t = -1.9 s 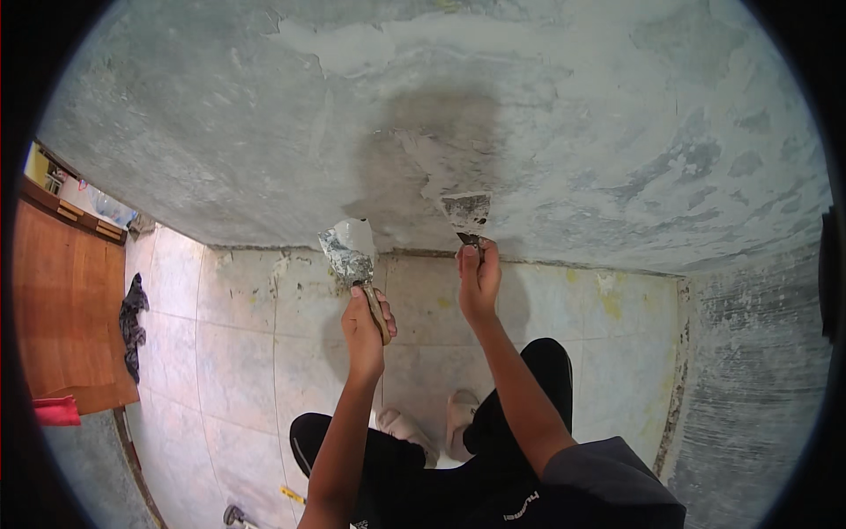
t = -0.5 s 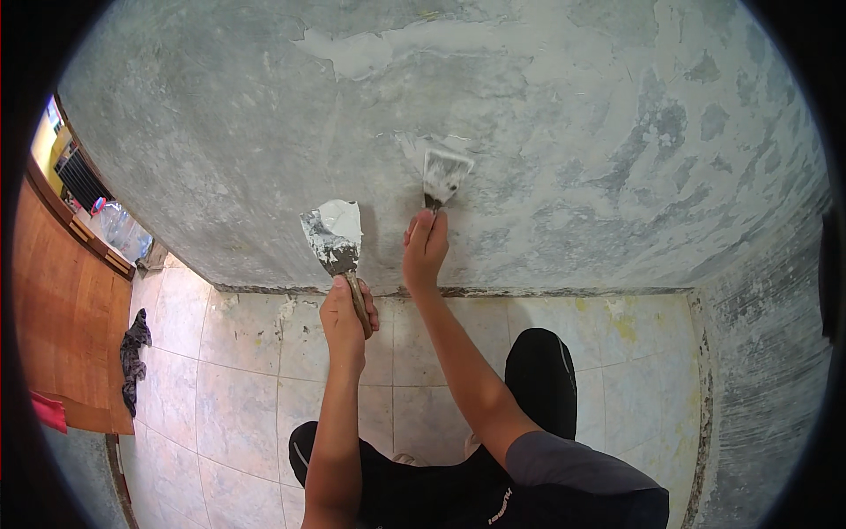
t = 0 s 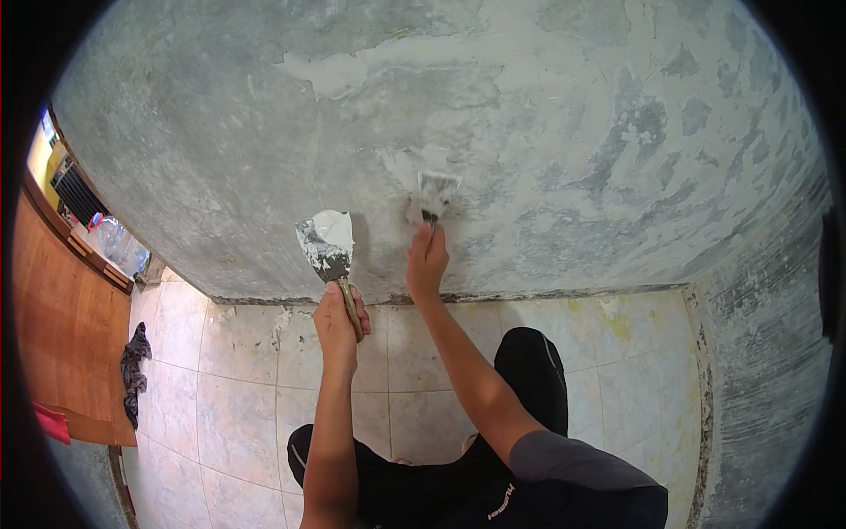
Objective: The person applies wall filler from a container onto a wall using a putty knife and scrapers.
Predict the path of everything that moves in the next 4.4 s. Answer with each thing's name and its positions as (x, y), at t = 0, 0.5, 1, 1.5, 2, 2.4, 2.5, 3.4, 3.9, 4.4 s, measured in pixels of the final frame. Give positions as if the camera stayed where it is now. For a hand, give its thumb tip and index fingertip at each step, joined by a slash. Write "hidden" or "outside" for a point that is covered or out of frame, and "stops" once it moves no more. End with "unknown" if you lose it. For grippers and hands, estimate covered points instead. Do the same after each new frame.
wide putty knife with wooden handle: (333, 264) (339, 276) (355, 265) (358, 262) (347, 271) (363, 268) (361, 270) stops
narrower putty knife with dark neck: (432, 212) (430, 257) (442, 257) (458, 226) (471, 203) (477, 232) (480, 230) (528, 211) (453, 226) (503, 243)
left hand: (325, 284)/(354, 299) (335, 291)/(359, 308) (351, 282)/(375, 299) (349, 279)/(374, 297) (342, 286)/(366, 304) (355, 284)/(377, 302) stops
right hand: (424, 229)/(416, 243) (435, 273)/(431, 288) (455, 273)/(467, 285) (448, 237)/(447, 250) (471, 224)/(470, 236) (475, 239)/(476, 252) (471, 237)/(473, 250) (539, 224)/(547, 225) (452, 238)/(452, 254) (485, 256)/(504, 242)

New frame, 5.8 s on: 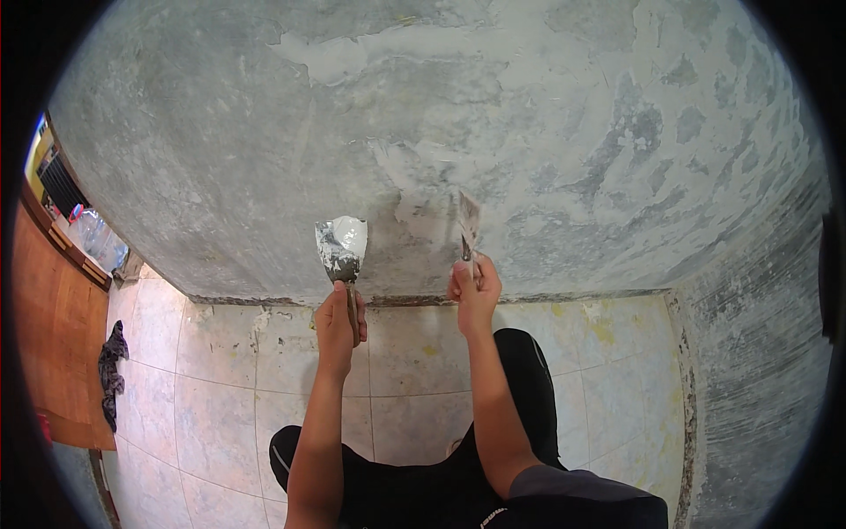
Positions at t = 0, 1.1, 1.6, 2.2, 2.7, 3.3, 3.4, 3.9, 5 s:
wide putty knife with wooden handle: (344, 267) (349, 264) (348, 264) (356, 278) (335, 282) (298, 274) (308, 272) (344, 271) (324, 251)
narrower putty knife with dark neck: (468, 239) (450, 221) (476, 236) (464, 247) (383, 285) (392, 278) (399, 272) (429, 256) (387, 141)
left hand: (338, 282)/(362, 303) (341, 278)/(365, 300) (339, 279)/(363, 300) (348, 292)/(365, 316) (333, 295)/(338, 322) (292, 283)/(307, 311) (300, 281)/(316, 309) (330, 277)/(343, 307) (309, 266)/(346, 286)
right hand: (468, 260)/(465, 249) (461, 235)/(444, 237) (482, 253)/(472, 266) (465, 271)/(466, 268) (404, 306)/(405, 288) (407, 300)/(412, 282) (411, 297)/(417, 278) (427, 282)/(435, 271) (416, 158)/(426, 141)

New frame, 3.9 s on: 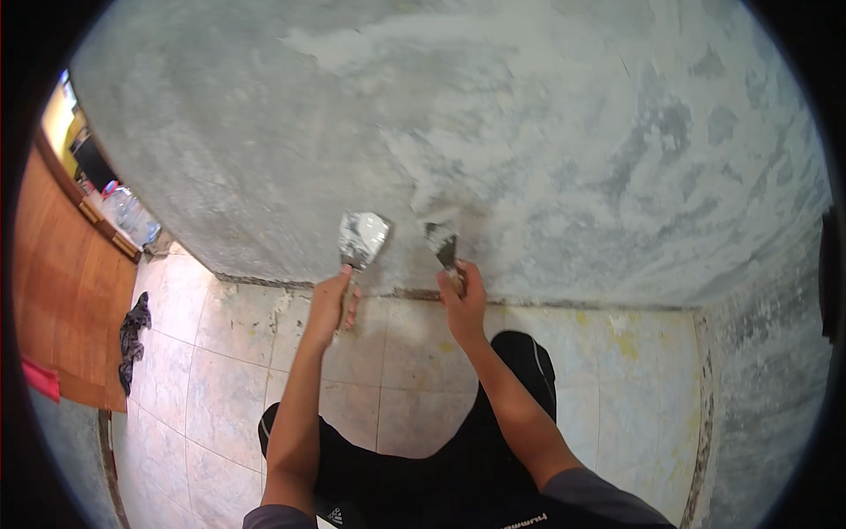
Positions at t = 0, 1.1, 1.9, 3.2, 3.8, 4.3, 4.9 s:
wide putty knife with wooden handle: (357, 258) (335, 235) (336, 240) (345, 245) (340, 245) (331, 244) (328, 237)
narrower putty knife with dark neck: (444, 249) (397, 129) (392, 115) (420, 133) (378, 131) (414, 164) (391, 155)
left hand: (341, 263)/(354, 293) (320, 249)/(356, 272) (317, 252)/(353, 275) (323, 257)/(360, 282) (319, 257)/(359, 281) (311, 257)/(353, 279) (305, 253)/(348, 271)
right hand: (440, 275)/(450, 265) (423, 146)/(436, 129) (423, 138)/(433, 129) (431, 160)/(444, 161) (396, 156)/(413, 157) (420, 189)/(434, 186) (390, 180)/(406, 173)

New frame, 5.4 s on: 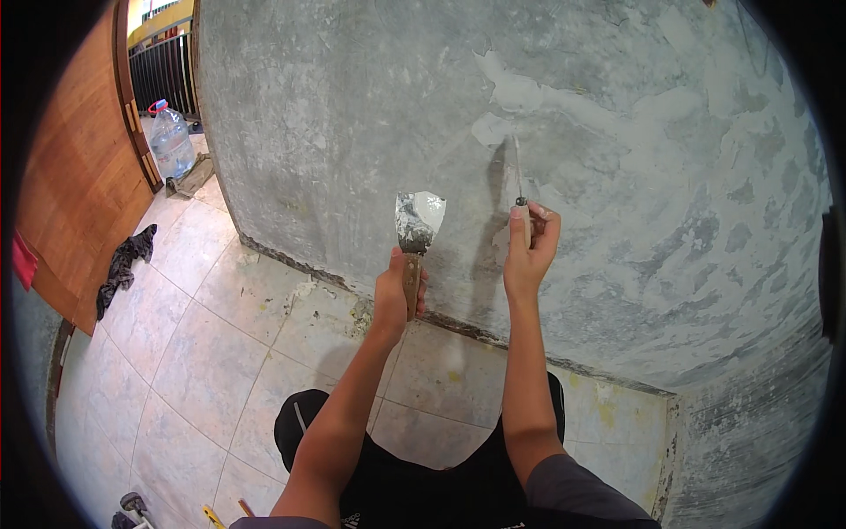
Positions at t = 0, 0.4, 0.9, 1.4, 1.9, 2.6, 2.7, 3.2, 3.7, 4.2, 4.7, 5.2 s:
wide putty knife with wooden handle: (415, 242) (413, 241) (404, 243) (411, 244) (396, 243) (397, 241) (399, 240) (399, 240) (395, 241) (395, 242) (400, 247) (406, 250)
narrower putty knife with dark neck: (518, 190) (521, 170) (585, 165) (588, 97) (608, 101) (618, 115) (622, 136) (620, 87) (619, 101) (587, 89) (588, 84) (601, 84)
left hand: (393, 247)/(424, 278) (389, 247)/(421, 277) (382, 250)/(414, 279) (388, 250)/(419, 280) (374, 249)/(406, 278) (376, 247)/(408, 276) (377, 246)/(408, 275) (381, 246)/(410, 274) (376, 248)/(405, 276) (375, 249)/(403, 278) (384, 252)/(410, 283) unknown
right hand: (517, 211)/(527, 206) (525, 202)/(531, 194) (582, 197)/(592, 197) (589, 131)/(597, 134) (616, 133)/(624, 136) (626, 146)/(635, 152) (627, 162)/(637, 166) (637, 112)/(627, 129) (636, 129)/(621, 145) (609, 118)/(599, 137) (608, 119)/(601, 141) (619, 116)/(608, 137)

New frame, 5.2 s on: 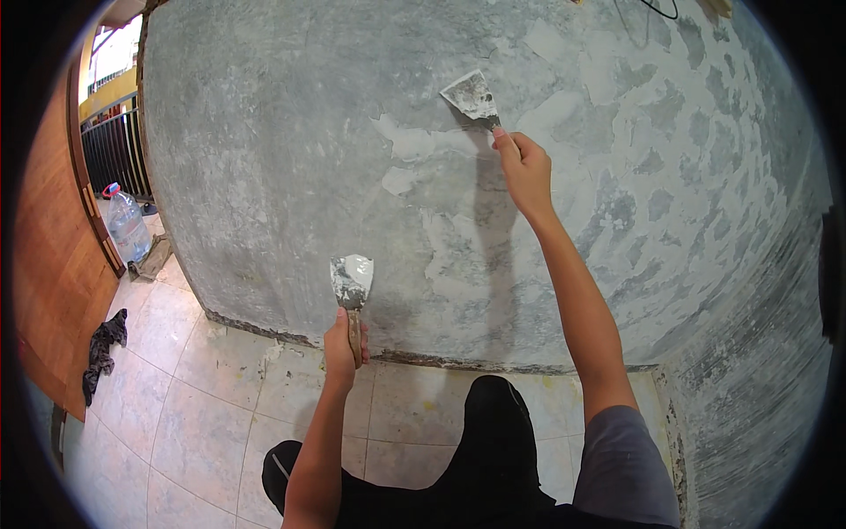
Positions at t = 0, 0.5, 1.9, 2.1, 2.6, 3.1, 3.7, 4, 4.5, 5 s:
wide putty knife with wooden handle: (349, 298) (355, 299) (367, 303) (364, 294) (361, 296) (359, 298) (362, 303) (363, 303) (362, 301) (368, 298)
narrower putty knife with dark neck: (484, 114) (483, 108) (482, 236) (519, 136) (528, 87) (532, 94) (554, 107) (498, 62) (506, 41) (540, 57)
right hand: (503, 137)/(501, 157) (503, 132)/(503, 150) (511, 258)/(501, 241) (535, 175)/(537, 157) (546, 119)/(550, 107) (548, 121)/(549, 108) (569, 132)/(567, 118) (526, 92)/(522, 78) (535, 72)/(532, 58) (560, 84)/(559, 71)

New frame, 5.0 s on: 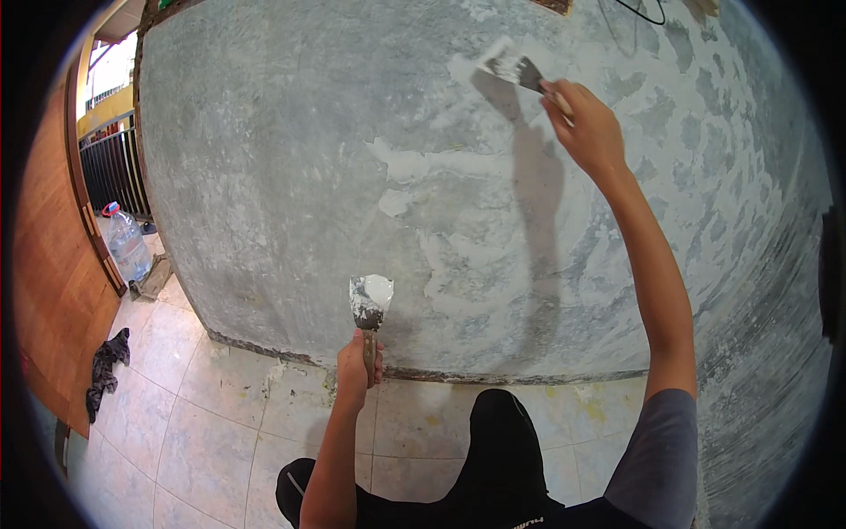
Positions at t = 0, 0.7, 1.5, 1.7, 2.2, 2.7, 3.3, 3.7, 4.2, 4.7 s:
wide putty knife with wooden handle: (369, 319) (370, 316) (358, 319) (355, 320) (351, 325) (363, 324) (365, 320) (371, 317) (370, 316) (361, 316)
narrower putty knife with dark neck: (526, 75) (518, 56) (539, 67) (510, 57) (550, 82) (514, 68) (501, 45) (513, 39) (499, 38) (522, 187)
left hand: (356, 329)/(380, 348) (356, 326)/(381, 346) (343, 330)/(369, 348) (341, 332)/(367, 350) (339, 335)/(364, 354) (348, 333)/(373, 353) (351, 331)/(375, 350) (357, 327)/(381, 346) (355, 327)/(380, 346) (344, 326)/(369, 345)
right hand: (547, 102)/(545, 88) (548, 72)/(542, 83) (562, 73)/(579, 91) (539, 60)/(555, 78) (571, 87)/(585, 106) (540, 78)/(550, 92) (539, 49)/(530, 37) (550, 39)/(548, 33) (542, 32)/(536, 24) (552, 216)/(554, 199)

